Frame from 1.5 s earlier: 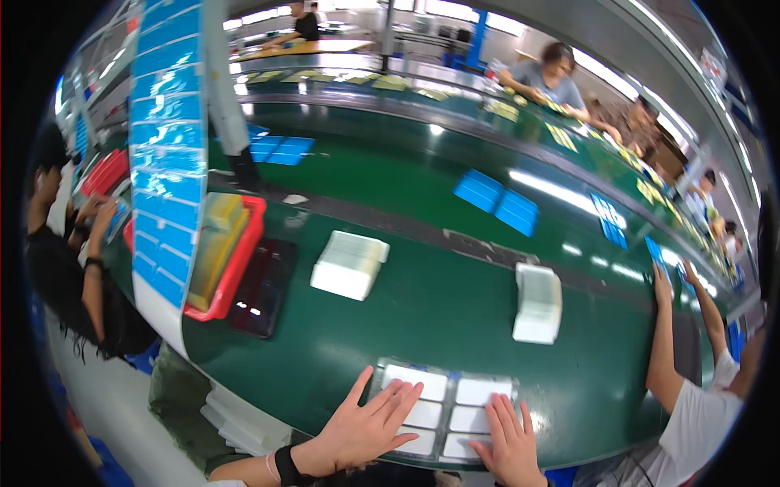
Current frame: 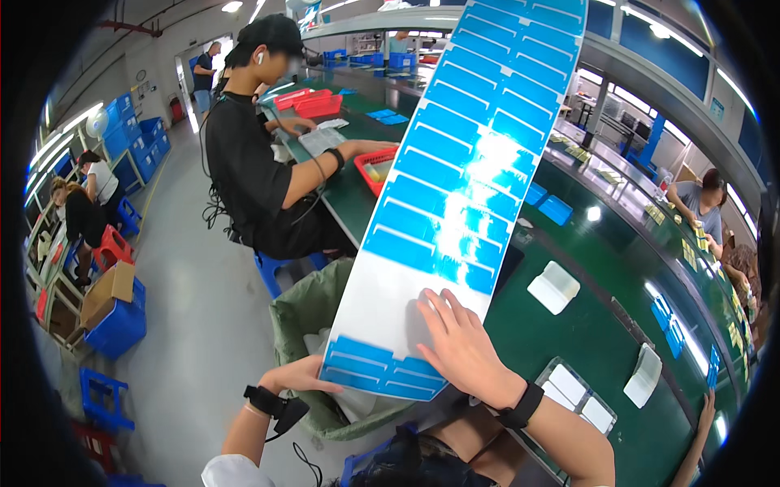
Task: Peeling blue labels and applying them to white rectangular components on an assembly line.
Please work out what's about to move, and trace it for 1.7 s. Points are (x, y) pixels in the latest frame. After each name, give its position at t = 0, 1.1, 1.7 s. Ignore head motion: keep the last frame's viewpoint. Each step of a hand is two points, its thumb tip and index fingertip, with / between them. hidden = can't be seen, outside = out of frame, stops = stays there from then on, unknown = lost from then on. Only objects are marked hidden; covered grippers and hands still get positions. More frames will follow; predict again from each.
blue label sheet: (381, 369) (449, 333) (651, 442)
long backing strip of blue labels: (461, 195) (434, 173) (533, 131)
left hand: (344, 390)/(354, 369) (317, 351)/(315, 339) (597, 404)/(598, 401)
right hand: (424, 346)/(425, 303) (507, 319)/(498, 318) (667, 449)/(663, 449)

